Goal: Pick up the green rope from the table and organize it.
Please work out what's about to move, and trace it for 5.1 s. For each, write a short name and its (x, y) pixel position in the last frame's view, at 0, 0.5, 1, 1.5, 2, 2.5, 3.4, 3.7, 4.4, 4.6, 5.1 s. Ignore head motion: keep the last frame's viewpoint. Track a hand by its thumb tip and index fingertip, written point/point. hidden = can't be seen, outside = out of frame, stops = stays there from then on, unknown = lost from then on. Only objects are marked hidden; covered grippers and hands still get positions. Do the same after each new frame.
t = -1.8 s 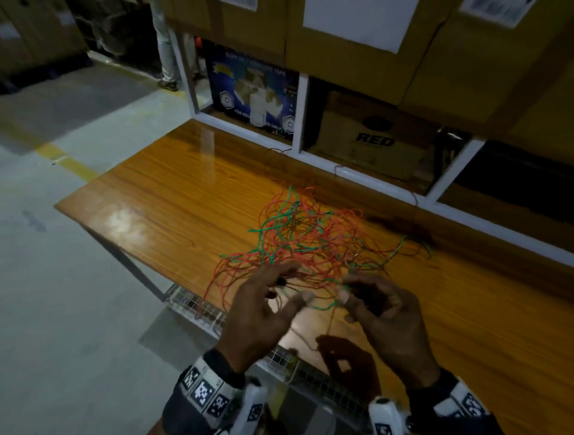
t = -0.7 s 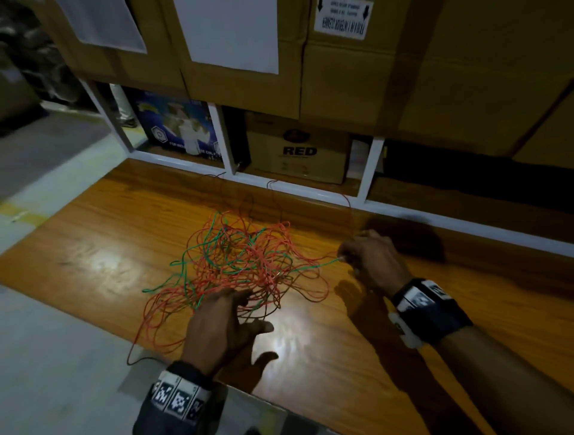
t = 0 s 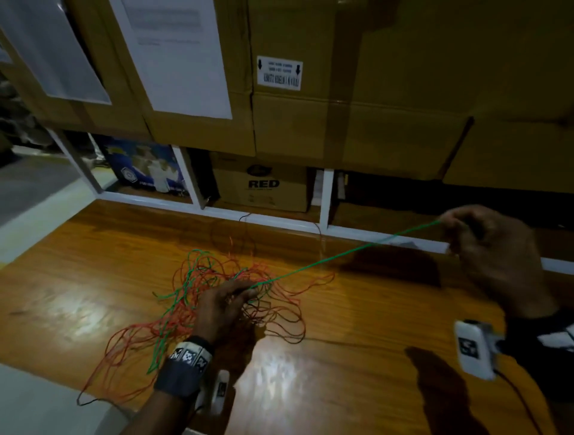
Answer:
loose green rope: (260, 284) (223, 287) (266, 280) (263, 281) (254, 290) (278, 266) (320, 277) (280, 271) (290, 279) (287, 277) (267, 267)
tangled red rope: (215, 305) (220, 308) (234, 308) (228, 315) (226, 315) (242, 312) (230, 315) (243, 315) (234, 306) (229, 309) (237, 300)
left hand: (252, 293)/(252, 288) (282, 305)/(287, 303) (245, 297)/(256, 285) (262, 320)/(268, 316) (264, 319)/(265, 318) (255, 286)/(253, 287) (265, 313)/(269, 306) (261, 288)/(265, 280) (264, 302)/(266, 297) (261, 314)/(259, 305) (246, 273)/(247, 269)
right hand: (455, 218)/(444, 221) (295, 318)/(294, 297) (383, 250)/(375, 261) (300, 311)/(317, 247) (284, 307)/(281, 297) (321, 246)/(324, 253) (286, 299)/(287, 302) (295, 258)/(315, 279) (289, 311)/(291, 280) (272, 307)/(267, 292) (285, 261)/(306, 283)

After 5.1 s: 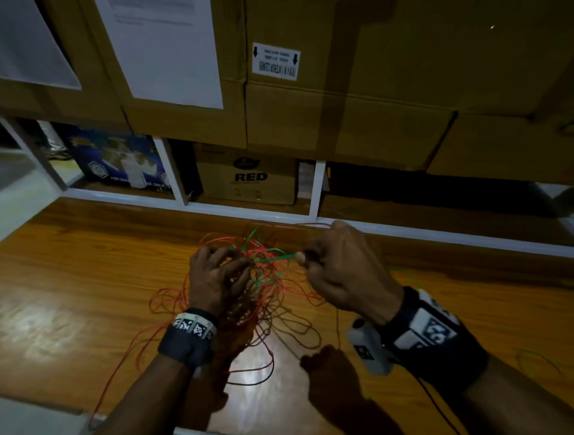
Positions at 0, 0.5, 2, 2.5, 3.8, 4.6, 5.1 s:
loose green rope: (274, 260) (300, 259) (282, 282) (334, 241) (292, 259) (316, 271) (326, 274)
tangled red rope: (233, 296) (255, 291) (228, 304) (219, 293) (240, 307) (259, 316) (268, 321)
left hand: (247, 267)/(247, 263) (263, 255)/(265, 248) (269, 294)/(278, 282) (249, 266)/(249, 249) (270, 283)/(272, 276) (297, 277)/(306, 273) (301, 269)/(303, 264)
right hand: (301, 252)/(323, 272) (344, 242)/(347, 258) (288, 286)/(300, 295) (403, 221)/(404, 237) (311, 236)/(315, 254) (327, 248)/(329, 260) (344, 261)/(345, 276)

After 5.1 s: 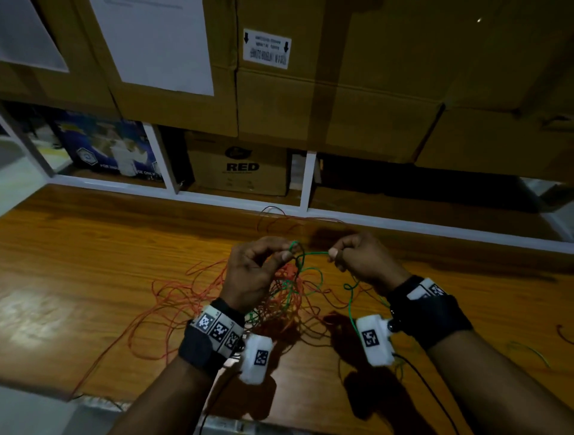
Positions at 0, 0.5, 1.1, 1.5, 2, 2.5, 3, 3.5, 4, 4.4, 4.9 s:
loose green rope: (312, 260) (313, 266) (308, 271) (314, 281) (313, 266) (313, 278) (316, 302) (311, 281) (321, 285) (333, 290) (344, 302)
tangled red rope: (251, 300) (257, 304) (242, 297) (261, 309) stops
left hand: (287, 254)/(290, 250) (292, 272)/(294, 270) (292, 255)/(310, 264) (301, 245)/(310, 257) (290, 238)/(306, 254) (269, 253)/(273, 268) (298, 270)/(291, 291) (294, 257)/(286, 304) (274, 265)/(259, 291) (314, 282)/(291, 229) (302, 272)/(302, 283)
right hand: (330, 248)/(331, 262) (330, 245)/(331, 259) (326, 243)/(324, 255) (330, 255)/(332, 248) (303, 274)/(300, 290) (346, 285)/(345, 284) (343, 353)/(341, 329) (329, 275)/(328, 295) (363, 299)/(356, 302) (340, 302)/(335, 294) (377, 322)/(371, 338)

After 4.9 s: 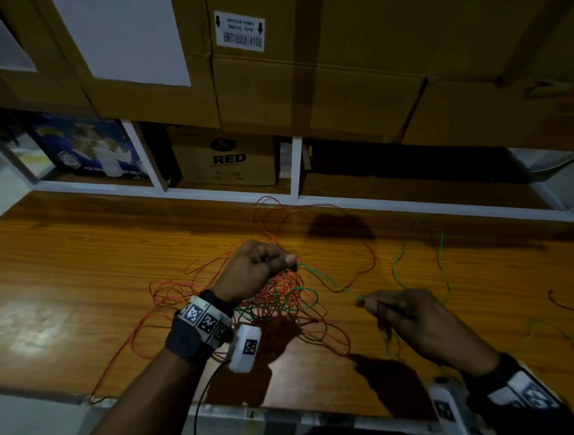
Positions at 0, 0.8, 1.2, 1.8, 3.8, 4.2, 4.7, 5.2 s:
loose green rope: (336, 284) (333, 286) (291, 307) (268, 243) (351, 264) (366, 272) (296, 251) (315, 252)
tangled red rope: (256, 300) (238, 304) (222, 297) (195, 303) (211, 289) (215, 294) (213, 298) (235, 297)
left hand: (293, 258)/(294, 270) (276, 270)/(263, 279) (279, 288)/(273, 287) (265, 267)/(265, 282) (269, 252)/(269, 251) (285, 279)/(289, 273) (284, 274)/(289, 249) (287, 266)/(292, 249)
right hand: (369, 301)/(365, 317) (371, 290)/(374, 316) (344, 313)/(357, 268) (275, 221)/(274, 250) (407, 328)/(391, 317) (282, 284)/(300, 288) (297, 239)/(305, 252) (322, 246)/(327, 253)

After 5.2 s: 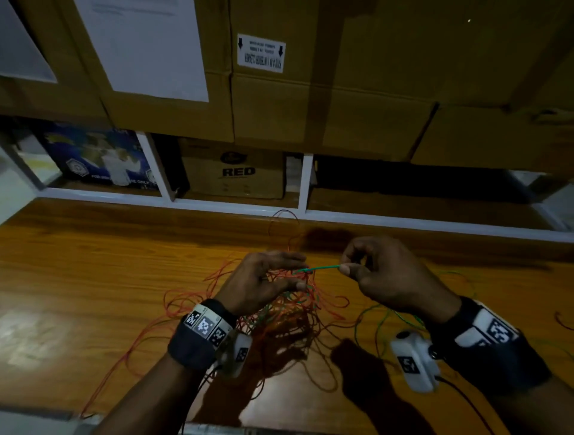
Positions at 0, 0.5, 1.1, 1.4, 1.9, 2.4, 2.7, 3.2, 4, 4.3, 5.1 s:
loose green rope: (332, 269) (331, 291) (351, 300) (352, 300) (354, 293) (420, 286) (420, 307) (377, 275) (393, 280) (410, 270) (382, 302)
tangled red rope: (256, 314) (258, 317) (274, 316) (274, 315) (256, 318) (245, 312) (249, 312) (249, 312) (249, 312) (265, 298) (263, 299)
left hand: (303, 282)/(307, 265) (305, 307)/(305, 309) (286, 286)/(284, 298) (285, 267)/(279, 283) (339, 304)/(336, 260) (289, 292)/(281, 291) (310, 279)/(309, 275) (315, 282)/(314, 285) (343, 291)/(330, 302) (289, 293)/(278, 307) (313, 304)/(312, 310)
right hand: (340, 264)/(346, 271) (326, 287)/(332, 291) (375, 307)/(366, 303) (364, 307)/(367, 305) (350, 288)/(354, 291) (556, 212)/(545, 213) (442, 298)/(438, 259) (389, 265)/(374, 259) (334, 295)/(331, 290) (482, 200)/(481, 207) (383, 285)/(375, 284)

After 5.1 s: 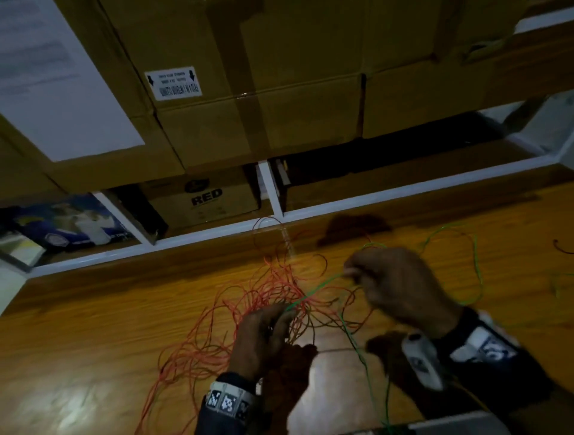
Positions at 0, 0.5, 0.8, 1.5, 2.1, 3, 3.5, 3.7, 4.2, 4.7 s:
loose green rope: (359, 291) (416, 279) (413, 275) (426, 267) (462, 282) (547, 364) (524, 302) (516, 304) (492, 307) (454, 296)
tangled red rope: (242, 323) (252, 316) (250, 321) (268, 322) stops
left hand: (295, 312)/(298, 318) (308, 312)/(304, 325) (311, 306)/(312, 313) (355, 264)/(353, 252) (438, 317)/(429, 290) (526, 425)/(519, 418) unknown
right hand: (352, 275)/(344, 277) (330, 306)/(318, 272) (334, 296)/(315, 297) (420, 239)/(412, 248) (493, 283)/(480, 263) outside (405, 401)/(400, 433) unknown

